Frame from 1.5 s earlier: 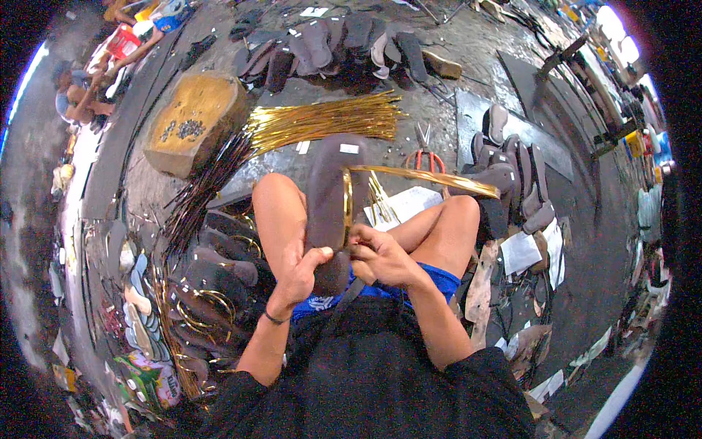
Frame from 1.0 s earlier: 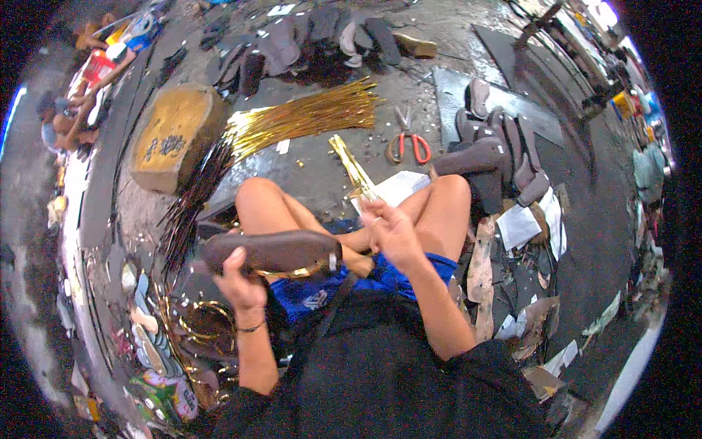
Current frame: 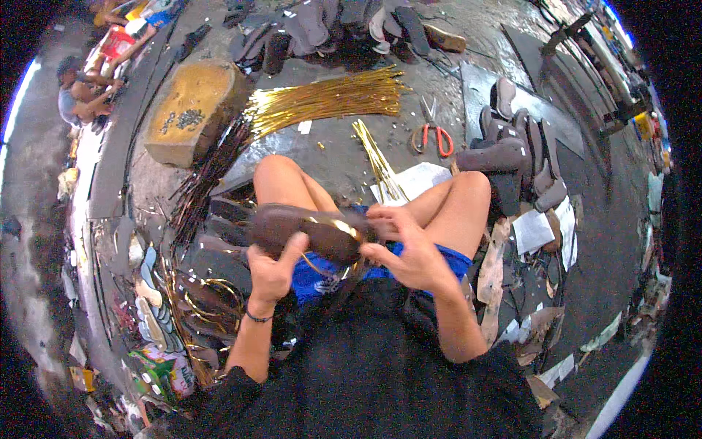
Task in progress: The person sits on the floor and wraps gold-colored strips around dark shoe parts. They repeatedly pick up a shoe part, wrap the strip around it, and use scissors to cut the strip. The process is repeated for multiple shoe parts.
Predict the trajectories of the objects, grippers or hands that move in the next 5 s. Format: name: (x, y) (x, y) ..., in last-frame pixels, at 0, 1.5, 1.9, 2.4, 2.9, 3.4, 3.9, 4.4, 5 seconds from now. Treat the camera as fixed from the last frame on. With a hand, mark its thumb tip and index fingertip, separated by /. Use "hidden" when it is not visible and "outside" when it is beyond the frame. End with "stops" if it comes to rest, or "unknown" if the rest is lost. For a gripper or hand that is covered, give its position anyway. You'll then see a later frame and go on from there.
dark brown sandal sole: (310, 233) (353, 205) (355, 210) (354, 207) (320, 145) (287, 142) (296, 163) (273, 177) (254, 195)
gold strap strips: (342, 228) (350, 163) (353, 167) (350, 169) (322, 124) (255, 137) (259, 159) (242, 178) (230, 195)
red-handled scissors: (431, 128) (431, 128) (431, 128) (431, 128) (435, 131) (406, 147) (348, 206) (353, 228) (396, 134)
left hand: (303, 242)/(301, 221) (347, 226)/(347, 200) (348, 229)/(349, 208) (349, 237)/(351, 209) (334, 169)/(299, 147) (277, 164)/(287, 150) (284, 181)/(300, 173) (283, 186)/(304, 173) (243, 220)/(255, 210)
right hand: (364, 247)/(374, 217) (366, 233)/(360, 230) (365, 241)/(359, 235) (360, 236)/(351, 226) (418, 141)/(436, 133) (401, 139)/(397, 153) (336, 214)/(349, 216) (339, 234)/(352, 227) (392, 150)/(398, 149)

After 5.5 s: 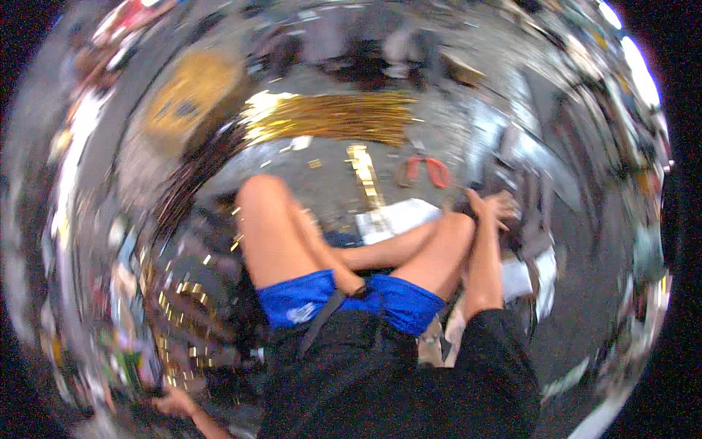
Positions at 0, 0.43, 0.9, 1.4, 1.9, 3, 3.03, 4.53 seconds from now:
dark brown sandal sole: (491, 203) (492, 207) (275, 267) (272, 275) (272, 275) (272, 275) (272, 275) (291, 289)
gold strap strips: hidden hidden (368, 181) (299, 227) (306, 221) (334, 259) (336, 265) (308, 289)
left hand: (157, 373)/(145, 385) (239, 220)/(232, 200) (267, 252)/(246, 232) (290, 188)/(280, 170) (263, 175)/(283, 165) (317, 226)/(314, 205) (318, 225)/(314, 205) (287, 293)/(283, 278)
right hand: (468, 191)/(510, 193) (485, 203)/(517, 204) (379, 199)/(386, 192) (336, 237)/(337, 236) (329, 217)/(330, 212) (346, 269)/(345, 258) (345, 268)/(344, 256) (307, 290)/(311, 280)

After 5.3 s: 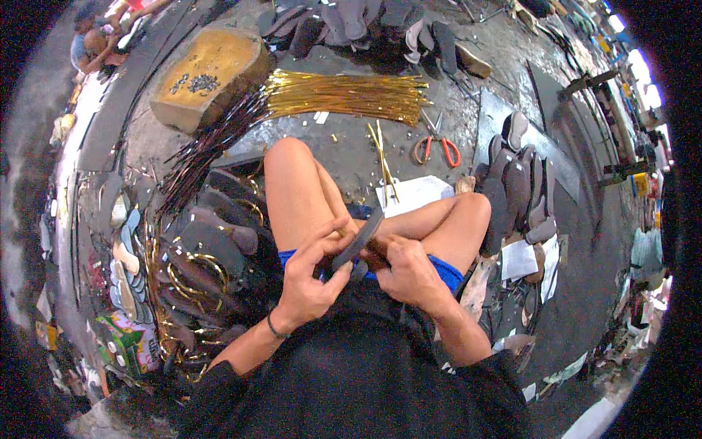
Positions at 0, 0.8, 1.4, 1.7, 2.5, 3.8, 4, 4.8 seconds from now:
dark brown sandal sole: (356, 246) (339, 236) (343, 159) (345, 166) (341, 170) (353, 212) (315, 231) (344, 240)
gold strap strips: (369, 252) (393, 227) (406, 150) (404, 155) (388, 161) (401, 207) (372, 251) (362, 286)
left hand: (345, 267)/(346, 247) (306, 276)/(309, 253) (365, 232)/(330, 180) (357, 226)/(353, 203) (352, 226)/(350, 203) (313, 247)/(308, 217) (292, 222)/(288, 208) (346, 255)/(345, 235)
right hand: (375, 265)/(366, 252) (446, 219)/(447, 215) (383, 215)/(387, 209) (374, 225)/(377, 222) (370, 221)/(380, 220) (439, 190)/(438, 172) (415, 208)/(414, 195) (365, 246)/(372, 241)

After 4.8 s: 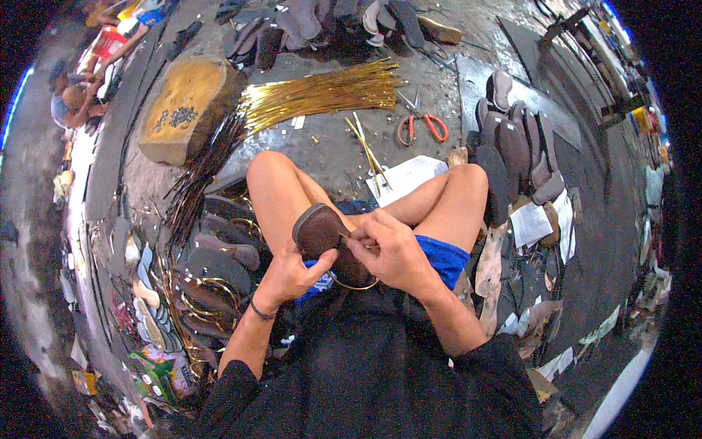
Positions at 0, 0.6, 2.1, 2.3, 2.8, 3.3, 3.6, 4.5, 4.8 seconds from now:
red-handled scissors: (418, 119) (418, 119) (418, 119) (418, 119) (418, 119) (409, 137) (383, 203) (413, 122) (425, 116)
dark brown sandal sole: (329, 241) (305, 206) (327, 204) (325, 208) (326, 179) (279, 148) (286, 152) (179, 271) (188, 382)
gold strap strips: (356, 284) (344, 199) (307, 174) (308, 175) (310, 150) (247, 143) (251, 146) (158, 270) (190, 378)
dark brown sandal sole: (493, 181) (493, 181) (493, 181) (493, 181) (493, 181) (493, 181) (493, 181) (503, 153) (505, 146)
left hand: (335, 255)/(332, 235) (307, 228)/(301, 210) (308, 211)/(335, 203) (309, 210)/(326, 204) (317, 190)/(323, 177) (274, 166)/(293, 148) (280, 171)/(300, 159) (187, 294)/(168, 298) (198, 387)/(189, 395)
right hand: (352, 243)/(359, 237) (364, 239)/(377, 202) (346, 213)/(341, 205) (345, 217)/(346, 211) (368, 162)/(370, 161) (400, 143)/(404, 145) (359, 190)/(364, 196) (413, 127)/(421, 119) (491, 136)/(511, 127)

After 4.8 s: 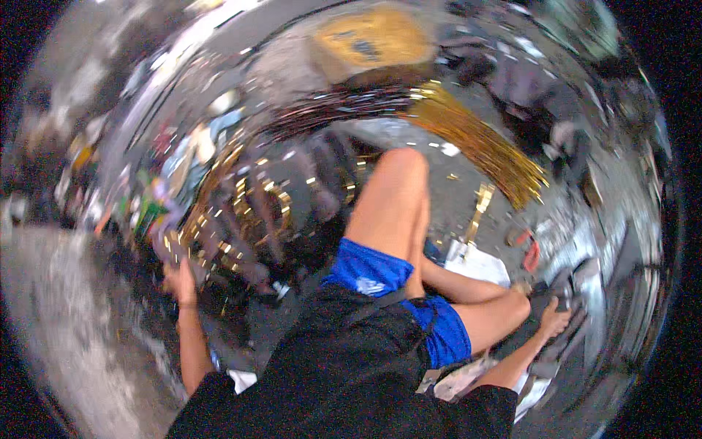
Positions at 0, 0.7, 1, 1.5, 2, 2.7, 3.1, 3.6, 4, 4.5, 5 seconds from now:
dark brown sandal sole: (554, 311) (462, 254) (371, 234) (372, 249) (372, 249) (372, 249) (382, 232) (382, 233) (377, 235) (381, 238) (385, 238)
gold strap strips: hidden hidden (477, 206) (437, 207) (439, 210) (432, 257) (434, 228) (427, 265) (422, 271) (426, 273) (429, 272)
left hand: (175, 255)/(160, 253) (466, 242)/(469, 205) (382, 215)/(370, 175) (441, 165)/(439, 149) (422, 170)/(424, 159) (435, 199)/(438, 188) (406, 207)/(399, 177) (397, 235)/(399, 211) (395, 233)/(397, 211) (397, 239)/(400, 217) (399, 251)/(405, 223)
right hand: (552, 293)/(568, 302) (472, 278)/(459, 272) (471, 218)/(477, 222) (439, 216)/(440, 216) (452, 224)/(453, 216) (438, 260)/(436, 246) (430, 233)/(435, 227) (407, 248)/(415, 246) (401, 254)/(409, 251) (403, 257)/(411, 254) (411, 256)/(418, 253)

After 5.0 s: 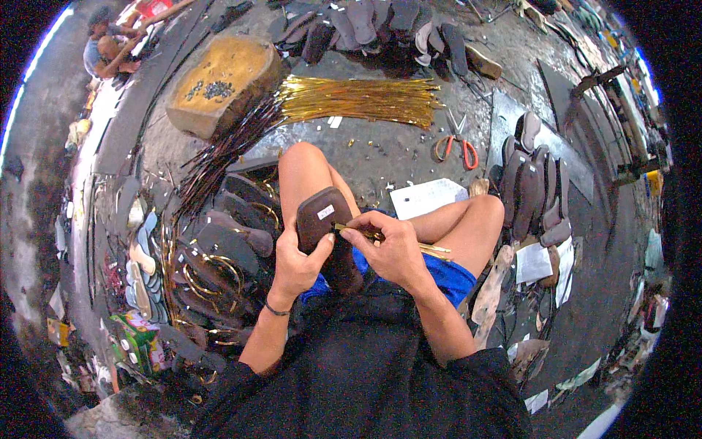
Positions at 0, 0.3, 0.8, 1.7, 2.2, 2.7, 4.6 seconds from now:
dark brown sandal sole: (328, 233) (337, 238) (339, 240) (355, 248) (386, 272) (378, 228) (362, 182)
gold strap strips: (373, 235) (378, 236) (379, 241) (398, 249) (401, 270) (438, 225) (424, 160)
left hand: (334, 237)/(324, 210) (339, 248)/(333, 222) (339, 250)/(334, 226) (351, 260)/(353, 229) (372, 284)/(376, 256) (373, 265)/(362, 240) (370, 230)/(362, 201)
right hand: (347, 233)/(352, 226) (356, 234)/(365, 225) (362, 238)/(361, 230) (377, 253)/(372, 244) (406, 276)/(397, 264) (414, 216)/(416, 209) (386, 229)/(391, 227)

